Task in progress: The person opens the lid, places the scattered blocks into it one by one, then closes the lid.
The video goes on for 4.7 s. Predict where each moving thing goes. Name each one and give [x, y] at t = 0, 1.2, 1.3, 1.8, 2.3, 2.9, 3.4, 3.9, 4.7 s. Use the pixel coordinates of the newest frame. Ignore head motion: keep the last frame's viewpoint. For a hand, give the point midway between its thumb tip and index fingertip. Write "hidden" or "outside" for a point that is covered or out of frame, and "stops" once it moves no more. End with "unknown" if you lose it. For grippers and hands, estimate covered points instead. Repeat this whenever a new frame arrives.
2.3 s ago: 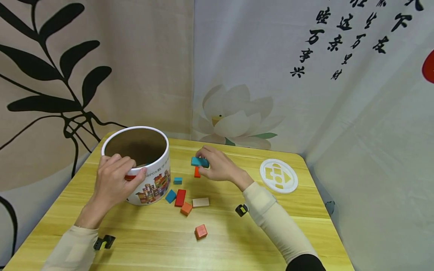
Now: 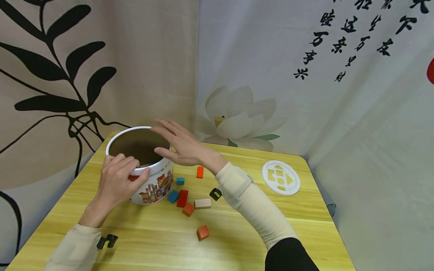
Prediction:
orange-red rectangular block: [200, 172] [200, 172] [200, 172] [200, 175] [201, 177] [204, 178] [201, 172] [194, 161] [161, 146]
right hand: [152, 140] [191, 168] [190, 170] [192, 178] [196, 178] [199, 179] [196, 174] [189, 163] [156, 148]

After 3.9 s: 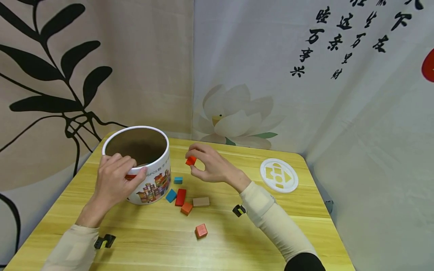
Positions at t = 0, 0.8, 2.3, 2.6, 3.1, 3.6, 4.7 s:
orange-red rectangular block: [191, 160] [157, 145] hidden hidden hidden hidden hidden
right hand: [187, 162] [152, 147] [152, 142] [166, 148] [177, 162] [175, 175] [175, 183]

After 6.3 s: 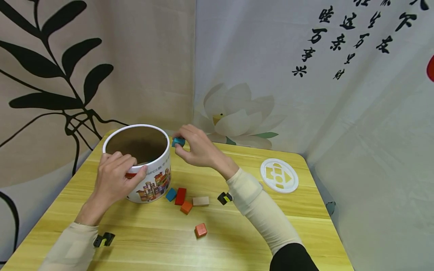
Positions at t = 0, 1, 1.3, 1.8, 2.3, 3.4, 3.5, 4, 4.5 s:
small blue block: [178, 142] [143, 146] hidden hidden hidden hidden hidden hidden hidden
right hand: [173, 144] [141, 140] [139, 138] [148, 138] [173, 155] [195, 201] [196, 202] [198, 204] [203, 196]

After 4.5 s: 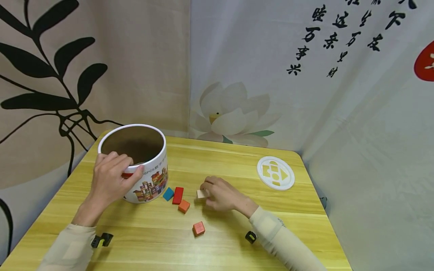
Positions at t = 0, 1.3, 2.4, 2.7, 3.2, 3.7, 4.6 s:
plain wooden rectangular block: [203, 193] [199, 153] [151, 135] [142, 136] hidden hidden hidden
right hand: [201, 195] [195, 155] [148, 137] [140, 139] [129, 137] [134, 138] [177, 173]

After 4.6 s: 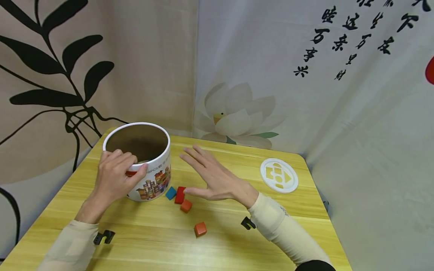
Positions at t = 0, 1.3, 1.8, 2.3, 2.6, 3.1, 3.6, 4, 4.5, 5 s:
orange cube: [200, 229] [201, 229] [201, 229] [202, 223] [201, 210] [196, 190] [181, 166] [165, 146] [151, 133] [142, 142]
right hand: [180, 173] [194, 231] [196, 231] [198, 225] [195, 212] [190, 192] [175, 168] [158, 147] [144, 135] [136, 136]

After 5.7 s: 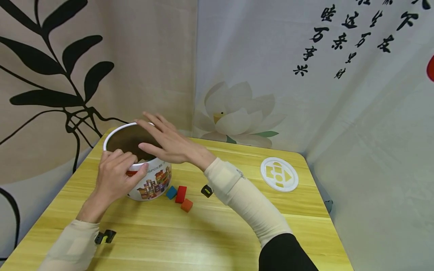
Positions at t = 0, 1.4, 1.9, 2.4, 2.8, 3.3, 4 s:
orange cube: [186, 205] [186, 205] [188, 205] [189, 206] [193, 214] [197, 202] [193, 167]
right hand: [136, 134] [179, 195] [179, 213] [184, 213] [190, 214] [193, 204] [187, 170]

